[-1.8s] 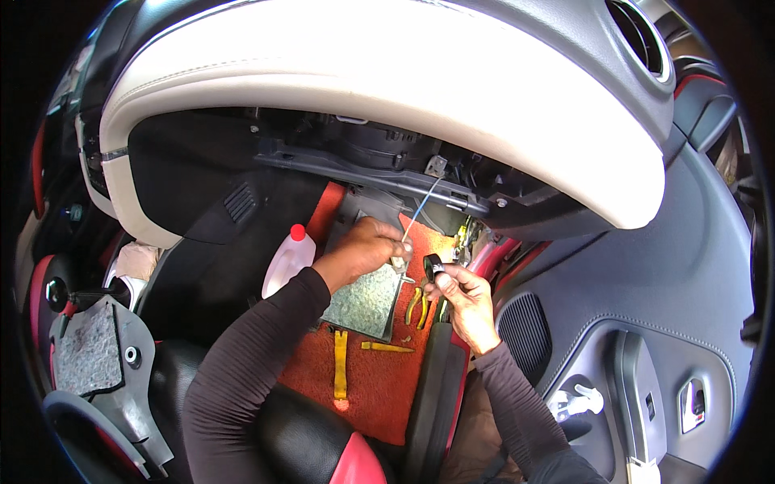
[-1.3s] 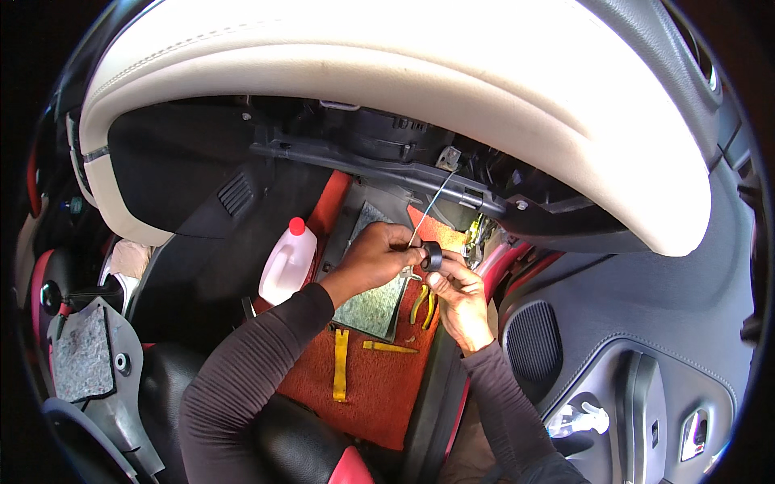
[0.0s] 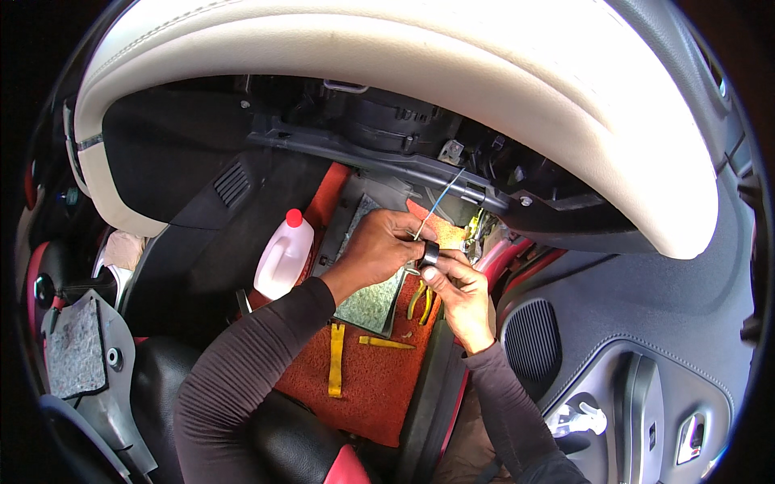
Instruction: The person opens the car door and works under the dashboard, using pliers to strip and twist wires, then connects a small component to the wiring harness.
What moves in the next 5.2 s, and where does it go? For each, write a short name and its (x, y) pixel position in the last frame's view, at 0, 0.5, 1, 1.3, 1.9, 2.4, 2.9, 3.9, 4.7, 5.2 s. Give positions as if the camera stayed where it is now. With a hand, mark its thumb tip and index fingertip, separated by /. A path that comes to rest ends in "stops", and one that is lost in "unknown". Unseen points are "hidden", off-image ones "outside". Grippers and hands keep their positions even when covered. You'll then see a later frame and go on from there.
black electrical tape roll: (429, 253) (428, 252) (423, 253) (423, 255) (424, 254) (424, 248) (415, 234) (405, 218) (407, 229) (409, 228)
wire lead with white connector: (417, 235) (416, 233) (414, 233) (414, 237) (412, 236) (408, 234) (396, 246) (402, 252) (419, 251) (413, 252)
left hand: (424, 250)/(432, 239) (424, 247)/(433, 234) (418, 244)/(422, 236) (416, 249)/(418, 241) (416, 248)/(421, 239) (416, 244)/(414, 233) (401, 238)/(399, 240) (410, 234)/(411, 244) (421, 237)/(426, 254) (415, 237)/(419, 249)
right hand: (419, 278)/(423, 262) (425, 272)/(426, 259) (442, 263)/(445, 251) (440, 264)/(448, 258) (450, 255)/(446, 250) (436, 256)/(426, 253) (415, 246)/(412, 229) (422, 247)/(417, 227) (434, 228)/(430, 223) (425, 234)/(420, 235)

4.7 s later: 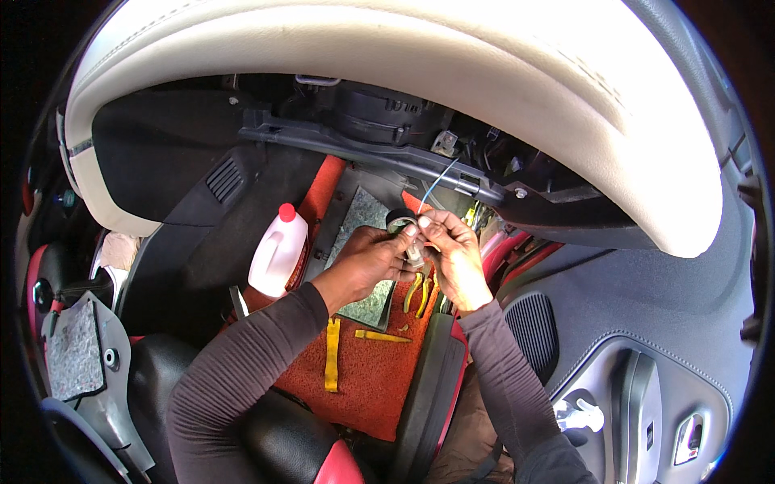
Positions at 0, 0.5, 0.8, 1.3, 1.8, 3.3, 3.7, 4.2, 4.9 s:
black electrical tape roll: (401, 221) (403, 221) (417, 230) (405, 221) (416, 216) (427, 221) (414, 211) (422, 215) (419, 223)
wire lead with white connector: (413, 244) (407, 245) (410, 251) (415, 243) (423, 236) (432, 223) (432, 224) (437, 218) (417, 239)
left hand: (414, 229)/(420, 247) (409, 230)/(413, 242) (417, 243)/(417, 242) (422, 240)/(421, 250) (419, 238)/(416, 236) (422, 226)/(418, 235) (426, 233)/(422, 232) (428, 225)/(423, 232) (421, 225)/(421, 243)
right hand: (428, 221)/(424, 215) (419, 227)/(414, 228) (428, 251)/(426, 239) (424, 221)/(431, 216) (430, 234)/(432, 218) (438, 226)/(439, 229) (431, 213)/(436, 212) (453, 233)/(448, 205) (437, 246)/(443, 218)

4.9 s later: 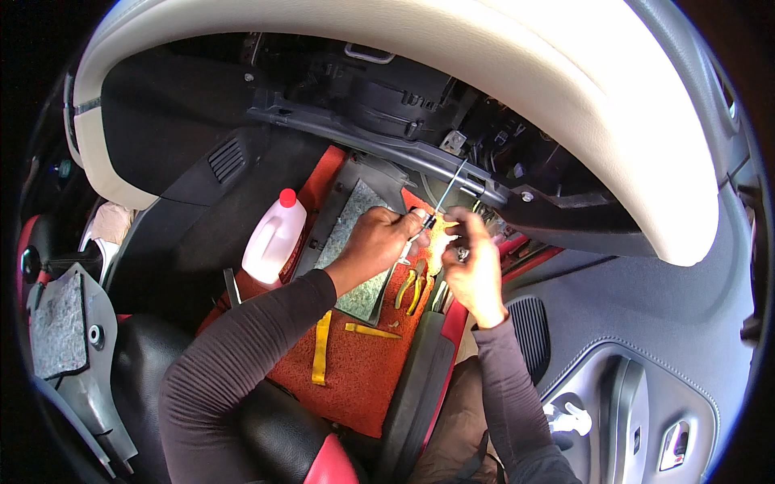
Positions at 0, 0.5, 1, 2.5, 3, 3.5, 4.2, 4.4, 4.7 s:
black electrical tape roll: (421, 219) (414, 219) (413, 220) hidden (395, 345) stops
wire lead with white connector: (418, 235) (430, 226) (428, 234) (433, 209) (449, 184) (420, 201) (403, 168) (424, 173) (461, 212)
black trim panel with grey felt pad: (354, 244) (354, 244) (354, 244) (354, 244) (388, 250) (375, 258) (375, 251) (379, 256) (379, 256)
left hand: (424, 220)/(421, 239) (427, 236)/(424, 246) (425, 250)/(424, 247) (424, 214)/(427, 221) (443, 203)/(440, 203) (408, 207)/(414, 197) (410, 164)/(422, 151) (429, 179)/(435, 173) (456, 218)/(456, 211)
right hand: (438, 243)/(446, 216) (443, 246)/(445, 221) (431, 254)/(439, 234) (339, 313)/(335, 295) (417, 304)/(403, 274) (341, 293)/(339, 288) (338, 280)/(338, 271) (412, 281)/(408, 273) (484, 259)/(477, 246)

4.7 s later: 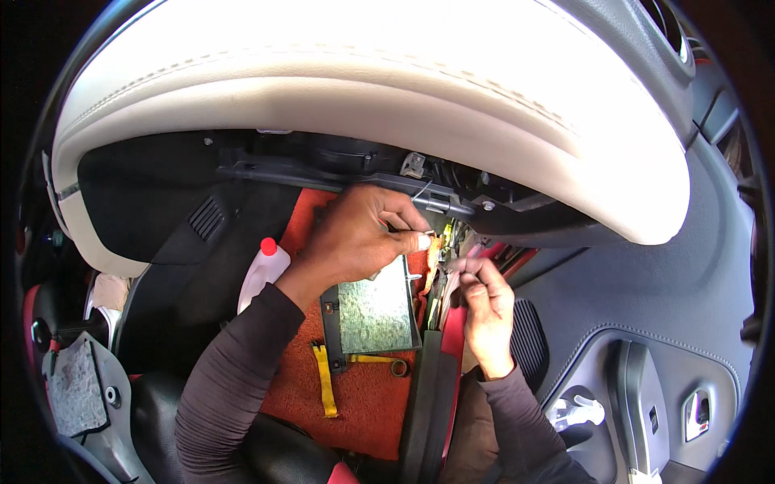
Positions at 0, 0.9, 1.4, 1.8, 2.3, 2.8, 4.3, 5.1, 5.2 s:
wire lead with white connector: (427, 234) (440, 252) (455, 254) (456, 235) hidden hidden (452, 203) (450, 219) (448, 219)
LED work light: (231, 338) (231, 338) (231, 338) (231, 338) (231, 338) (231, 338) (231, 338) (243, 357) (246, 354)
left hand: (423, 241)/(422, 235) (426, 256)/(426, 245) (444, 259)/(434, 251) (441, 237)/(440, 230) (464, 140)/(460, 138) (472, 138)/(471, 126) (341, 197)/(335, 189) (243, 353)/(226, 370) (248, 357)/(234, 367)
right hand: (459, 275)/(451, 263) (457, 262)/(457, 251) (460, 256)/(453, 264) (458, 260)/(466, 240) (418, 374)/(406, 356) (409, 384)/(408, 368) (446, 219)/(451, 198) (438, 231)/(442, 211) (438, 231)/(442, 210)

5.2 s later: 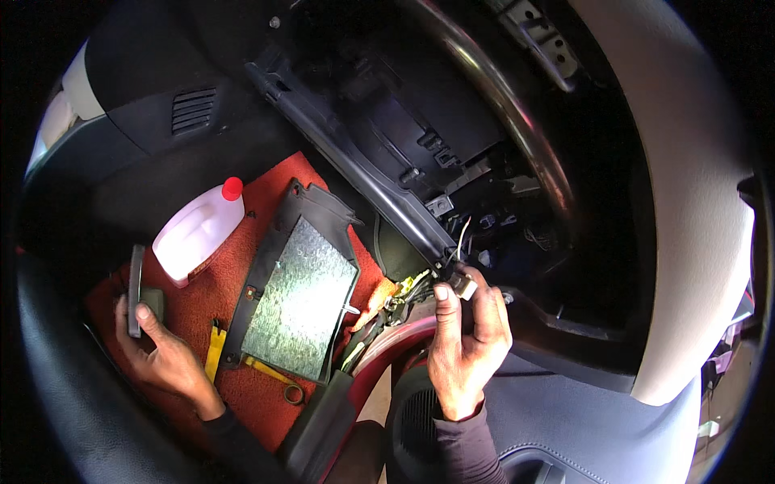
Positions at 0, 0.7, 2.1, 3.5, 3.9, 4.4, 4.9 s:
wire lead with white connector: (461, 282) (465, 277) (505, 245) hidden hidden hidden (533, 211)
LED work light: (140, 295) (126, 307) (112, 300) stops
left hand: (141, 301)/(120, 300) (115, 321)/(116, 319) (487, 219)/(493, 225) (499, 211)/(504, 208) (500, 211)/(498, 216) (499, 207)/(505, 209) (505, 212)/(510, 202)
right hand: (444, 287)/(459, 270) (443, 281)/(459, 267) (487, 241)/(500, 238) (411, 444)/(424, 420) (399, 449)/(410, 425) (388, 452)/(401, 428) (382, 450)/(390, 428)

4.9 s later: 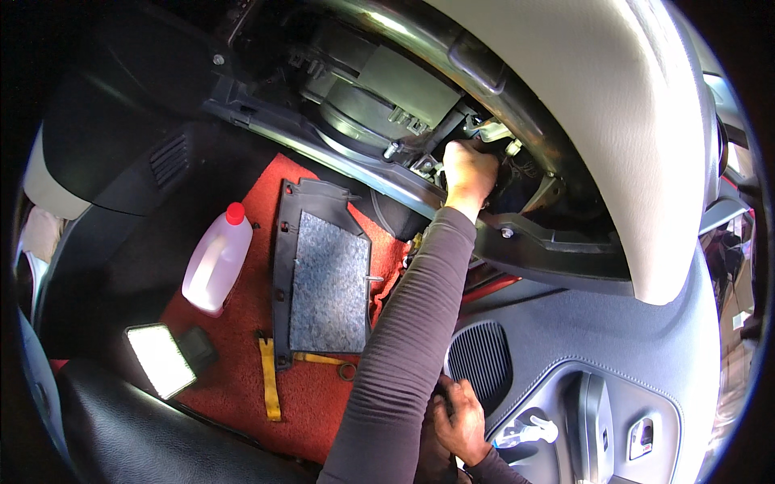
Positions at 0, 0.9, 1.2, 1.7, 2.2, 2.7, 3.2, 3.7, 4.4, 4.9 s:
wire lead with white connector: (513, 148) (515, 151) (511, 149) (510, 145) (517, 152) (515, 148) (524, 157) (513, 149) (483, 221) (519, 220)
left hand: (488, 154)/(490, 144) (500, 145)/(484, 140) (499, 143)/(486, 137) (501, 137)/(486, 136) (499, 149)/(478, 143) (500, 151)/(484, 139) (500, 153)/(479, 142) (501, 153)/(482, 147) (469, 201)/(470, 185) (463, 218)/(466, 205)
right hand: (439, 401)/(441, 378) (437, 405)/(436, 384) (434, 408)/(434, 386) (430, 410)/(430, 389) (430, 409)/(430, 387) (427, 410)/(427, 388) (425, 411)/(425, 390) (424, 413)/(423, 393) (456, 277)/(484, 247) (478, 249)/(520, 230)

